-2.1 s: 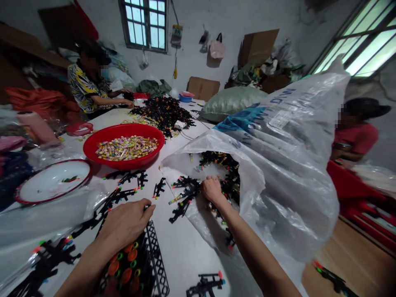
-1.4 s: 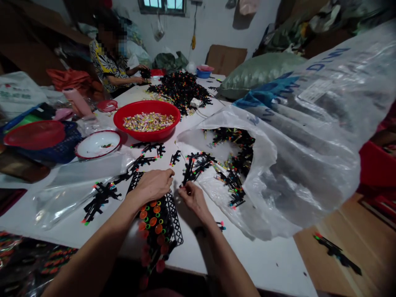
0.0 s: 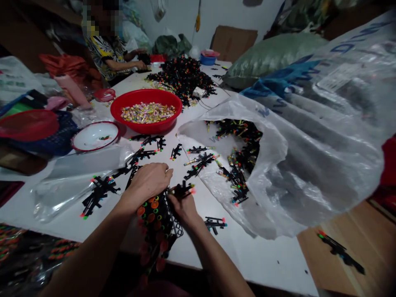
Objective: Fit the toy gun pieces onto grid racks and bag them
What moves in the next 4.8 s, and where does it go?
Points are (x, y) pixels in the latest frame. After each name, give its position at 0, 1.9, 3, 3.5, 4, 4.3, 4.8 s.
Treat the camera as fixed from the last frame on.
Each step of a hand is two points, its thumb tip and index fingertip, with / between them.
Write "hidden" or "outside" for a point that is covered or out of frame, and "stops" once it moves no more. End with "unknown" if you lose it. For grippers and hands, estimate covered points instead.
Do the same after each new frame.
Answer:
left hand: (171, 170)/(167, 175) (177, 188)/(171, 188) unknown

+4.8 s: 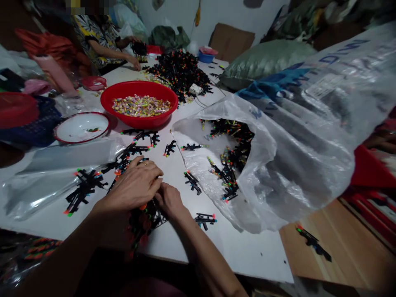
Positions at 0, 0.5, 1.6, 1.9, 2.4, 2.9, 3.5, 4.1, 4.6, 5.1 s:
black grid rack with toy guns: (144, 213) (144, 213) (144, 213) (144, 213) (144, 213) (144, 213) (144, 213) (134, 218) (134, 223) (132, 208)
black toy gun: hidden hidden hidden (183, 171) (173, 200) hidden hidden hidden hidden hidden
black toy gun: hidden hidden hidden (215, 165) (215, 165) (215, 165) (188, 164) (178, 187) (168, 210) hidden
left hand: (163, 179)/(163, 179) (164, 177)/(158, 183) (163, 180)/(159, 183) (163, 179)/(162, 177) (162, 186)/(158, 191) (164, 185)/(164, 179) (159, 183)/(160, 181) (169, 190)/(163, 179) (170, 192)/(163, 180) (161, 184)/(161, 178)
right hand: (157, 195)/(157, 193) (195, 152)/(196, 157) (203, 161)/(201, 161) (180, 191)/(177, 191) (165, 201)/(163, 197) (158, 201)/(157, 196) (185, 181)/(184, 182) (163, 205)/(158, 200) (160, 208)/(157, 201) (218, 167)/(214, 161)

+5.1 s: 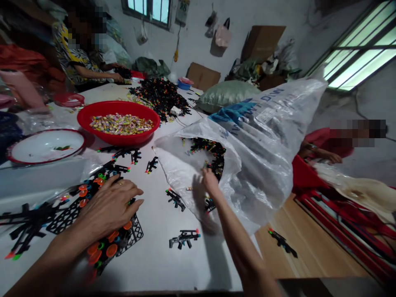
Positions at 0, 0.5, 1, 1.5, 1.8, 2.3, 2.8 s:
black grid rack with toy guns: (111, 231) (112, 234) (105, 220) (106, 222) (105, 216) (105, 219) (105, 211)
black toy gun: hidden (150, 199) (166, 183) hidden hidden hidden hidden
black toy gun: hidden (194, 168) (194, 168) (194, 168) (194, 168) (159, 218) (139, 220)
left hand: (142, 202)/(143, 197) (142, 201)/(143, 194) (140, 214)/(139, 219) (147, 225)/(143, 213) (141, 216)/(140, 215) (139, 215)/(138, 219) (149, 226)/(137, 220)
right hand: (199, 181)/(195, 176) (163, 193)/(161, 190) (159, 203)/(158, 202) (138, 237)/(136, 231) (178, 180)/(178, 181) (151, 225)/(150, 221) (140, 233)/(137, 234)

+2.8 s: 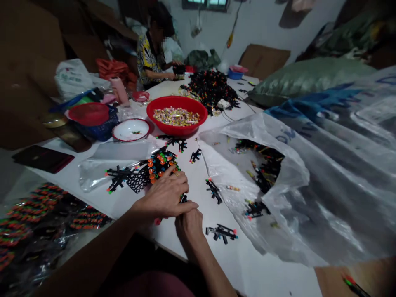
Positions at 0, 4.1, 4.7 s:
black grid rack with toy guns: (165, 183) (133, 192) (133, 192)
clear plastic packing bag: hidden (134, 134) (168, 125)
left hand: (196, 207)/(185, 198) (69, 63)/(85, 82) (136, 97)/(131, 105)
right hand: (182, 210)/(180, 209) (173, 121)/(171, 133) (203, 102)/(209, 113)

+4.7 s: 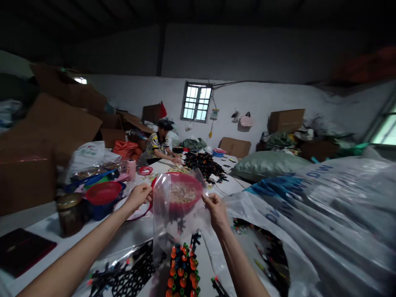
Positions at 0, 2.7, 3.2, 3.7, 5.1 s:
black grid rack with toy guns: (183, 272) (183, 272) (183, 272) (183, 272) outside
clear plastic packing bag: (178, 210) (165, 194) (175, 196) (183, 198) (176, 288)
left hand: (158, 187)/(150, 192) (162, 216)/(167, 214) unknown

